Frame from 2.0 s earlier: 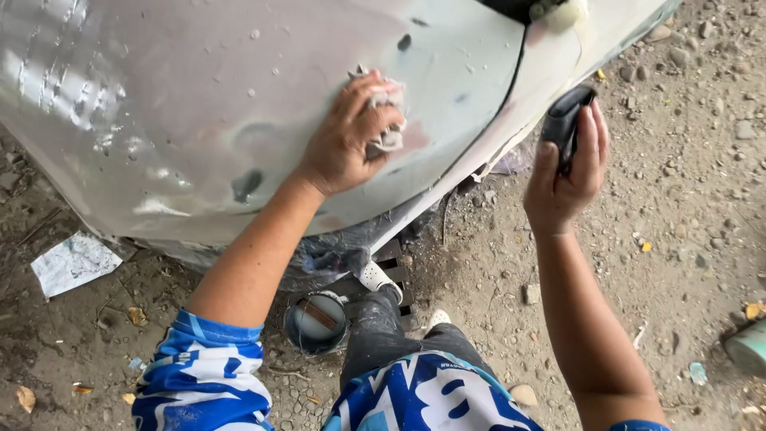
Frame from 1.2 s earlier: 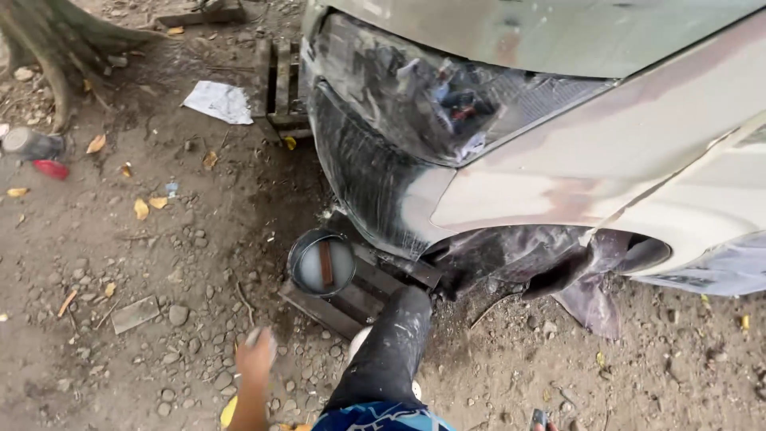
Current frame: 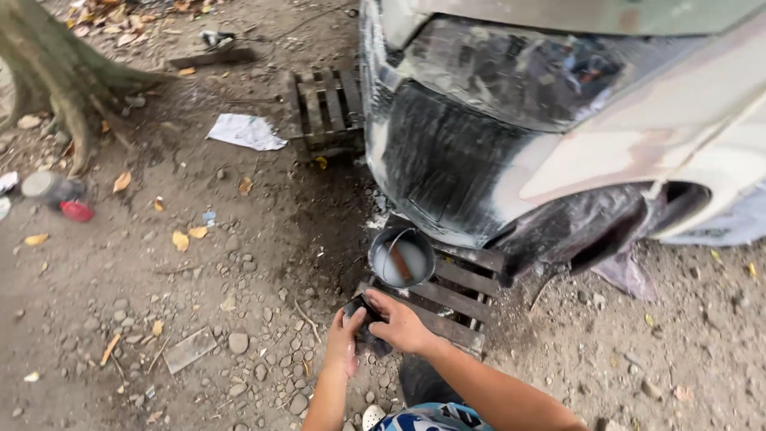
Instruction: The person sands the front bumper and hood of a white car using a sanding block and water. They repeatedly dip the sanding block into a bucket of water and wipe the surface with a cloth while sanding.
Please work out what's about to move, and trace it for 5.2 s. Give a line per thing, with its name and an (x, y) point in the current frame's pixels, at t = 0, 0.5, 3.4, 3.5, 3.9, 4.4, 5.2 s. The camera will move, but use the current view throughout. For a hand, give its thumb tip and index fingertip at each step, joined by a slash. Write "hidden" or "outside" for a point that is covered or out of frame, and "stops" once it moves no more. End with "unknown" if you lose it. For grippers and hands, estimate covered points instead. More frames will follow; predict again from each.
crumpled beige cloth: hidden hidden (410, 242) (419, 237) (475, 118) outside (407, 175)
black sanding block: (365, 318) (327, 248) hidden (332, 222) (323, 157) (277, 117) (315, 93)
gray sandpaper sheet: (365, 321) (323, 248) hidden (332, 222) (323, 157) (277, 117) (315, 93)
left hand: (357, 310)/(353, 304) (332, 246)/(322, 245) unknown
right hand: (372, 325)/(370, 289) (329, 260)/(329, 241) (419, 249)/(418, 244) (435, 244)/(435, 237) (481, 119)/(507, 131) outside (418, 179)/(429, 181)

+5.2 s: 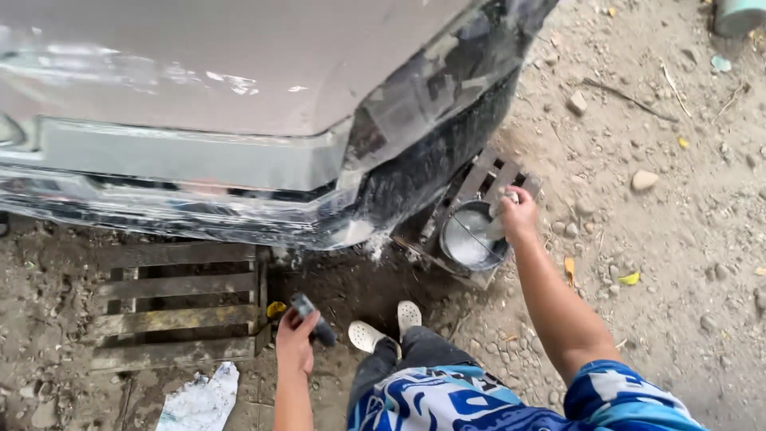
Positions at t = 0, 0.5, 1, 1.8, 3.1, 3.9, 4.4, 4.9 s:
crumpled beige cloth: (503, 213) (459, 246) hidden hidden (455, 238) stops
black sanding block: (312, 318) (403, 258) (421, 221) (390, 123) (420, 96) (388, 128) (428, 81) (380, 120)
gray sandpaper sheet: (312, 318) (403, 258) (417, 222) (390, 117) (417, 91) (386, 124) (427, 75) (377, 115)
left hand: (314, 313)/(302, 304) (414, 255)/(393, 249) (402, 240)/(403, 226) (267, 218)/(274, 209) (241, 273)/(237, 277) (246, 274)/(242, 280) (240, 283)/(237, 287) (246, 289)/(247, 283)
right hand: (503, 200)/(505, 189) (464, 236)/(458, 221) (417, 231)/(425, 200) (412, 100)/(386, 98) (430, 72)/(408, 79) (405, 94)/(390, 97) (445, 56)/(423, 64) (403, 82)/(386, 90)

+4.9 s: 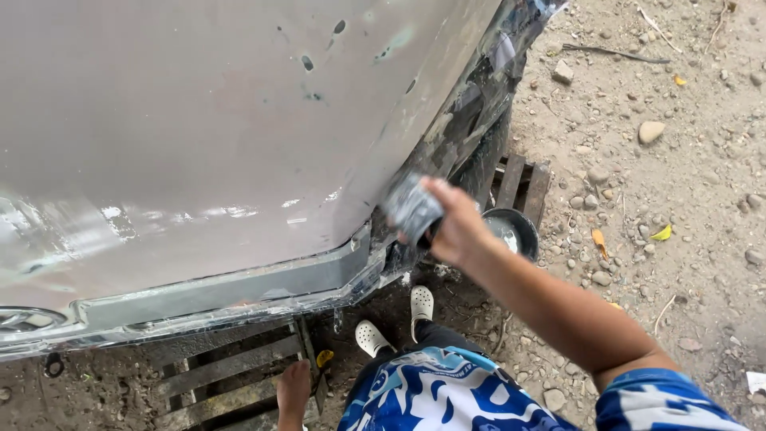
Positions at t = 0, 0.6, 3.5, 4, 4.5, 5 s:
black sanding block: (414, 211) (420, 211) (316, 326) (347, 320) (456, 280) (496, 253)
gray sandpaper sheet: (410, 207) (417, 208) (316, 326) (347, 320) (456, 280) (496, 253)
left hand: (305, 366)/(304, 357) (303, 356)/(300, 360) (312, 335)/(300, 328) (345, 329)/(332, 322) (458, 293)/(437, 287) (492, 252)/(484, 238)

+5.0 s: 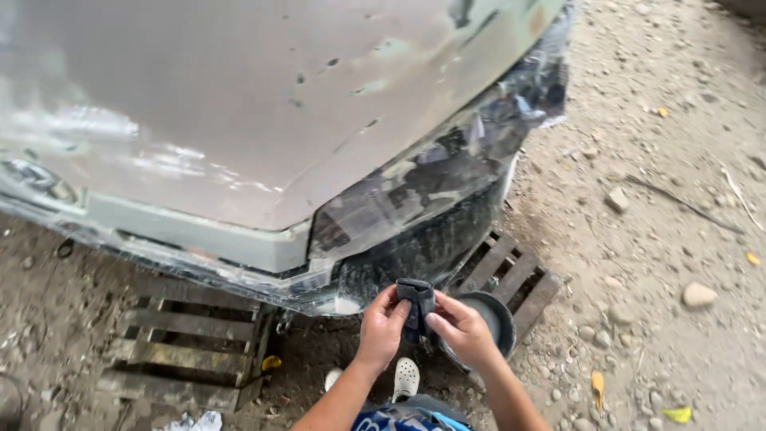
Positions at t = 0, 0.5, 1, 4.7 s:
crumpled beige cloth: (463, 337) (463, 337) (463, 337) (57, 128)
black sanding block: (415, 304) (387, 360) outside hidden
gray sandpaper sheet: (415, 304) (387, 360) outside hidden
dark water bucket: (485, 328) (485, 328) (476, 333) outside
left hand: (412, 302)/(413, 288) (398, 364)/(388, 351) outside unknown
right hand: (427, 320)/(422, 294) (401, 384)/(400, 358) (465, 356)/(484, 332) (49, 131)/(108, 119)

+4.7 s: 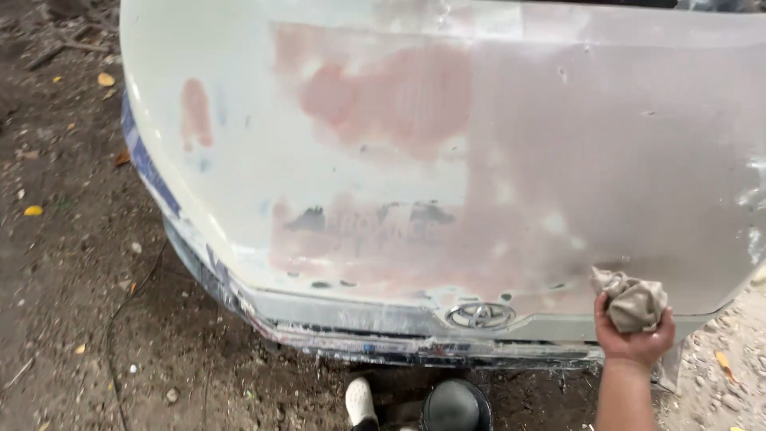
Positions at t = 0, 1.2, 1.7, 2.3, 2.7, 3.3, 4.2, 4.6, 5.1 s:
crumpled beige cloth: (632, 300) (384, 19) (556, 53) (560, 48) (547, 48) (538, 33) (547, 38) stops
black sanding block: hidden (248, 327) (263, 294) (346, 4) (378, 3) outside (382, 5) outside (438, 24)
gray sandpaper sheet: hidden (248, 327) (263, 294) (346, 4) (378, 3) outside (382, 5) outside (438, 24)
right hand: (666, 307)/(650, 285) (386, 26)/(381, 18) (548, 78)/(551, 64) (544, 76)/(550, 65) (533, 74)/(537, 63) (536, 46)/(537, 40) (542, 51)/(544, 44) (540, 49)/(545, 40) (545, 50)/(550, 39)

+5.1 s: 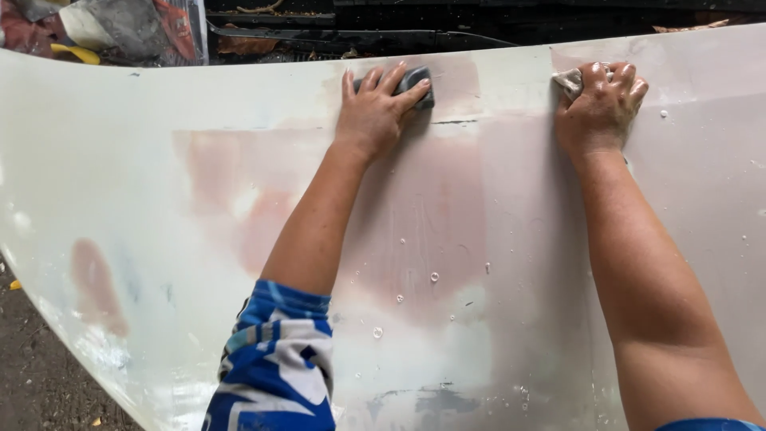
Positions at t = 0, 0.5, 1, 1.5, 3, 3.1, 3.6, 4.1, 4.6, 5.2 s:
crumpled beige cloth: (583, 81) (587, 76) (566, 204) (566, 204) hidden hidden hidden hidden hidden hidden
black sanding block: (405, 87) (363, 337) outside outside outside outside outside outside stops
gray sandpaper sheet: (405, 87) (374, 292) (394, 415) outside outside outside outside outside outside outside
left hand: (413, 110)/(426, 84) (391, 307)/(354, 267) (418, 430)/(377, 365) outside outside outside outside outside outside outside
right hand: (572, 95)/(579, 78) (596, 90)/(593, 80) (496, 367)/(493, 339) outside outside outside outside outside outside outside

